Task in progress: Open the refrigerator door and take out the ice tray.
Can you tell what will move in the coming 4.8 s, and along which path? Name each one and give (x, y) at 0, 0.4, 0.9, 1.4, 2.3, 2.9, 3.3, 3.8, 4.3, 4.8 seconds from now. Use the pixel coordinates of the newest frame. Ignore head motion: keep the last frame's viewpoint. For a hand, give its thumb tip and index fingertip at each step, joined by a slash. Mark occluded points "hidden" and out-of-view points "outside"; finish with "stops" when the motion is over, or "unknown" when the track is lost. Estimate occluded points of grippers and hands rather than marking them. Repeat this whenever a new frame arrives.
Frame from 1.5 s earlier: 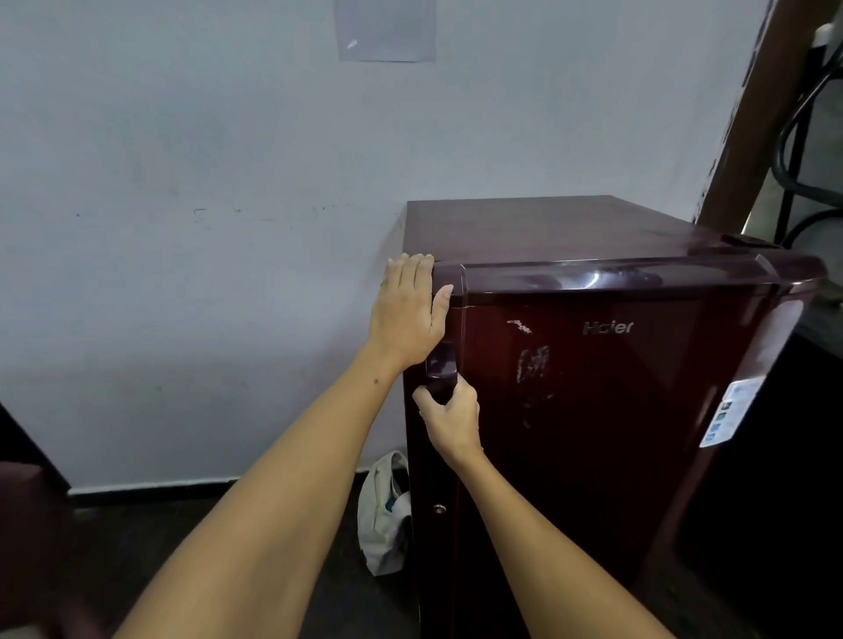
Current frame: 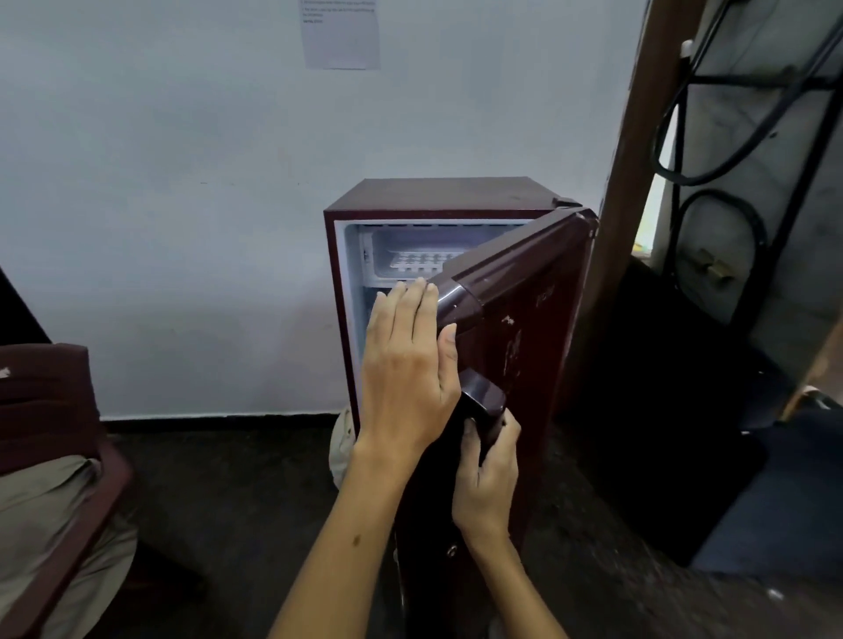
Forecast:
maroon refrigerator door: (498, 389) (532, 417) (630, 450) (665, 456) (675, 447) (646, 420) stops
white ice tray: (424, 261) (424, 261) (424, 261) (424, 261) (424, 261) (424, 261) (424, 261) (436, 259) (434, 259) (438, 278)
left hand: (445, 325)/(429, 282) (467, 393)/(451, 352) (580, 412)/(573, 367) (658, 432)/(645, 382) (748, 433)/(733, 381) (479, 322)/(458, 307) (410, 271)/(403, 271) (395, 259)/(397, 262) (397, 248)/(394, 242) (387, 283)/(377, 278)
right hand: (469, 421)/(482, 402) (635, 462)/(640, 436) (624, 461)/(651, 403) (651, 463)/(695, 434) (782, 447)/(820, 414) (545, 341)/(574, 312) (474, 272)/(488, 272) (472, 254)/(474, 259) (474, 252)/(473, 248) (488, 283)/(498, 273)

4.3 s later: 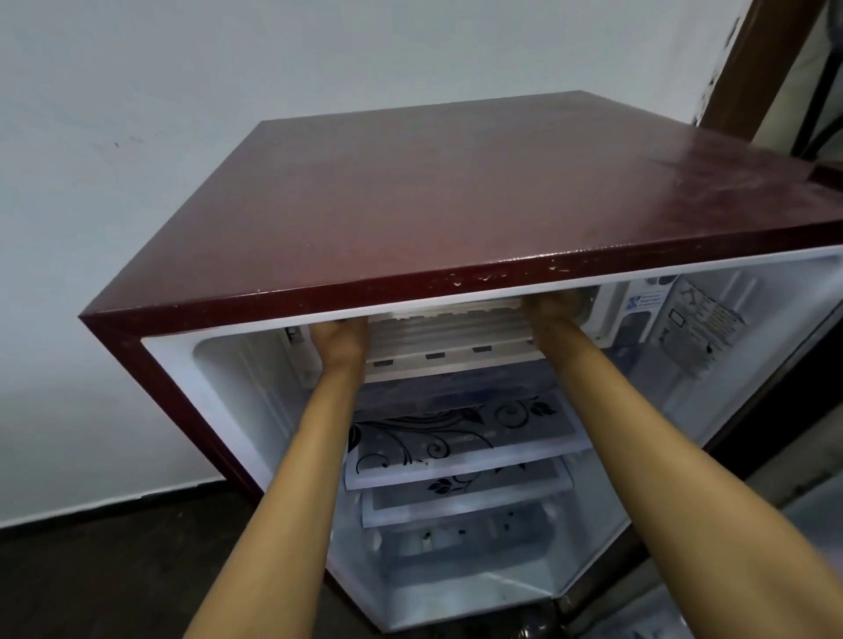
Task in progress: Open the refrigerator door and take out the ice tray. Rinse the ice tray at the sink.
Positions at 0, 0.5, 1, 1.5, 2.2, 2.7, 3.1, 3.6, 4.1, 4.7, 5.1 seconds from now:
white ice tray: (445, 307) (491, 408) outside hidden hidden hidden hidden hidden hidden hidden hidden
left hand: (364, 299)/(354, 286) (362, 445)/(330, 418) outside unknown
right hand: (526, 278)/(530, 277) (635, 424)/(642, 378) unknown

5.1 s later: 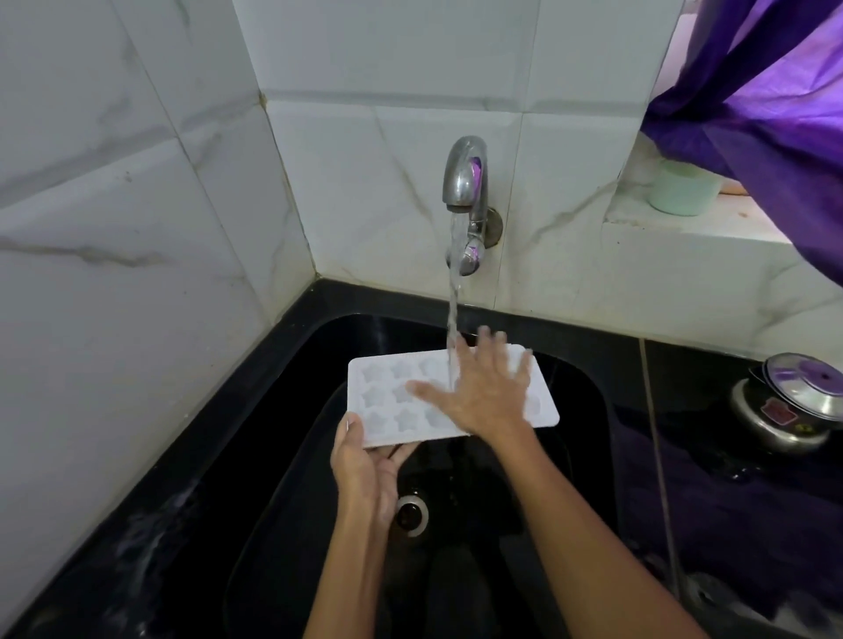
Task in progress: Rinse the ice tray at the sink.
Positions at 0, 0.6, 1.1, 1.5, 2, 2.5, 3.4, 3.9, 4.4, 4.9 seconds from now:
white ice tray: (449, 394) (454, 411) (479, 412) (416, 442) (451, 447) (508, 415) (446, 425) (373, 423) (399, 387) (454, 388)
left hand: (358, 414)/(372, 398) (378, 411)/(406, 401) (397, 403)/(431, 394) (342, 425)/(355, 413) (357, 442)/(364, 460) (409, 406)/(430, 404) (356, 413)/(369, 415) (280, 431)/(292, 436) (312, 397)/(327, 391) (368, 387)/(385, 383)
right hand: (411, 382)/(457, 334) (461, 435)/(476, 424) (438, 391)/(470, 358) (459, 489)/(466, 414) (500, 397)/(528, 403) (603, 401)/(608, 393) (540, 400)/(548, 390) (461, 378)/(464, 367) (480, 349)/(486, 338) (452, 237)/(463, 272)

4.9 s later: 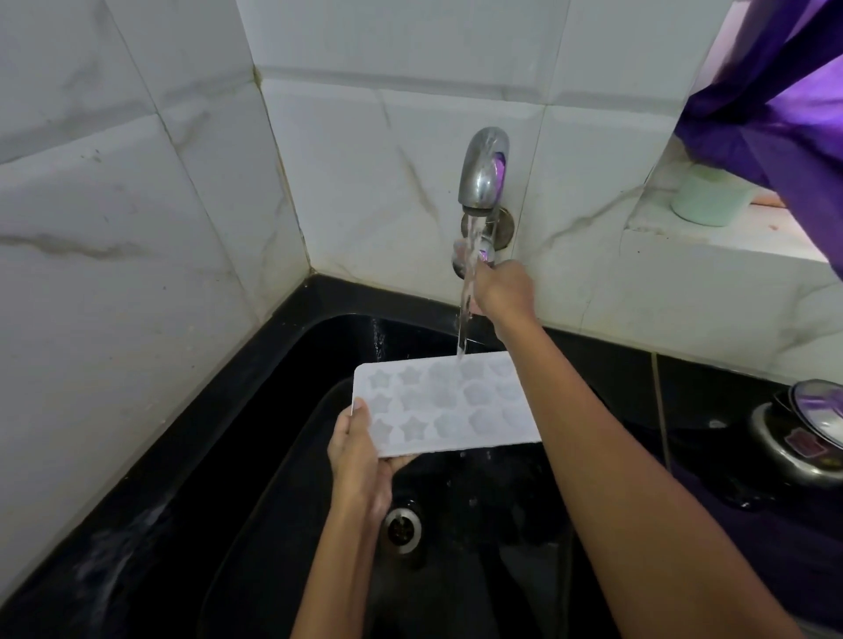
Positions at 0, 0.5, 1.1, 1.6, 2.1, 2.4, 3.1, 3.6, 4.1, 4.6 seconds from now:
white ice tray: (456, 403) (439, 407) (417, 467) (426, 525) (441, 529) (442, 540) (449, 548) (451, 534) (464, 538) (471, 542)
left hand: (363, 400)/(381, 395) (344, 407)/(364, 402) (284, 470)/(317, 458) (269, 537)/(316, 513) (284, 532)/(328, 516) (289, 539)/(339, 542) (294, 539)/(340, 546) (307, 533)/(355, 535) (319, 529)/(367, 533) (320, 539)/(370, 539)
right hand: (460, 240)/(470, 278) (472, 242)/(455, 261) (559, 404)/(521, 373) (567, 491)/(509, 454) (566, 503)/(516, 470) (560, 503)/(517, 471) (560, 503)/(529, 487) (540, 487)/(523, 472) (564, 501)/(520, 466) (564, 511)/(507, 473)

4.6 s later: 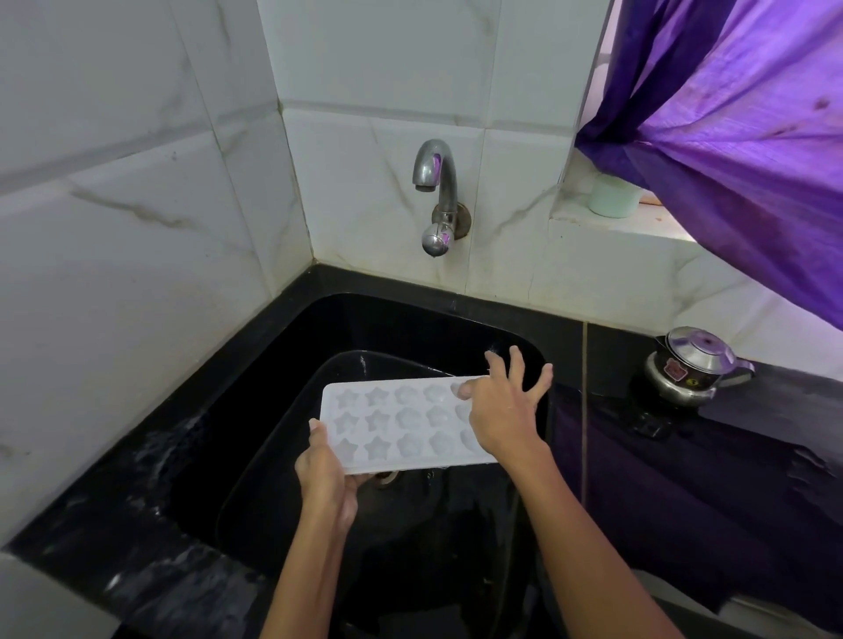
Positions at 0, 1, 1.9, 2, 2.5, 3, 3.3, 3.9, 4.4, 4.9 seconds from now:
white ice tray: (425, 424) (417, 404) (411, 405) (411, 405) (416, 408) (416, 412) (417, 415) stops
left hand: (319, 415)/(354, 421) (316, 395)/(349, 401) (312, 392)/(344, 397) (311, 393)/(343, 397) (314, 398)/(347, 403) (311, 403)/(345, 406) (311, 406)/(344, 409) (317, 409)/(350, 414) stops
right hand: (494, 408)/(457, 386) (476, 392)/(449, 379) (465, 389)/(442, 366) (462, 391)/(425, 367) (456, 395)/(420, 376) (451, 396)/(420, 377) (457, 400)/(421, 385) (432, 399)/(404, 392) (425, 401)/(400, 391) (431, 402)/(396, 385)

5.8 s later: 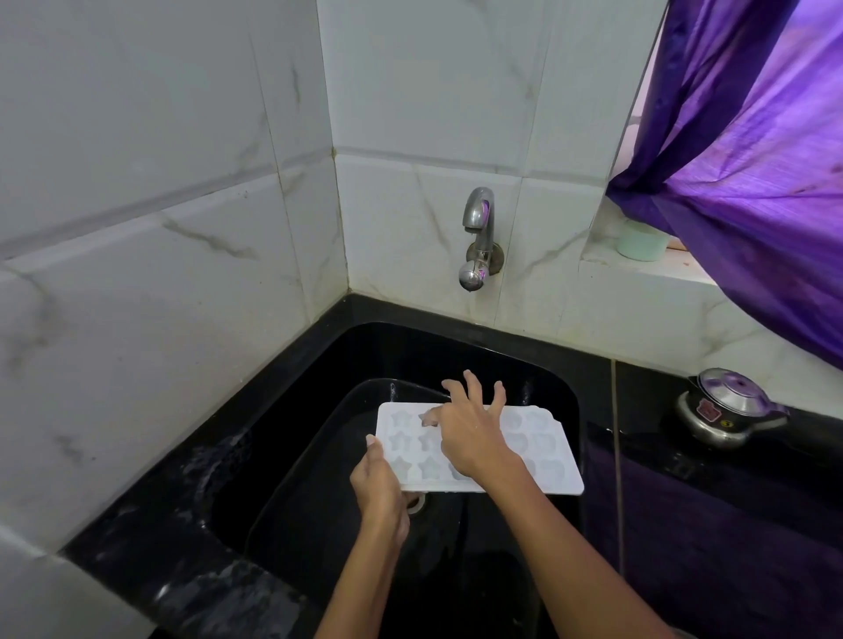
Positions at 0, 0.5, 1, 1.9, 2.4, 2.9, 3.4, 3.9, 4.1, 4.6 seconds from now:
white ice tray: (476, 448) (471, 449) (470, 449) (465, 452) (447, 444) (437, 440) (443, 433) stops
left hand: (375, 434)/(404, 441) (369, 436)/(398, 442) (368, 435)/(398, 444) (363, 440)/(392, 445) (341, 439)/(374, 441) (330, 436)/(360, 436) (339, 428)/(367, 431) (337, 426)/(364, 429) (341, 425)/(368, 428) (344, 421)/(371, 424)
right hand: (455, 433)/(423, 411) (433, 419)/(425, 419) (420, 423)/(394, 411) (414, 429)/(385, 419) (522, 414)/(487, 402) (532, 438)/(492, 421) (520, 430)/(495, 413) (532, 432)/(495, 411) (526, 433)/(499, 416) (532, 431)/(494, 407)

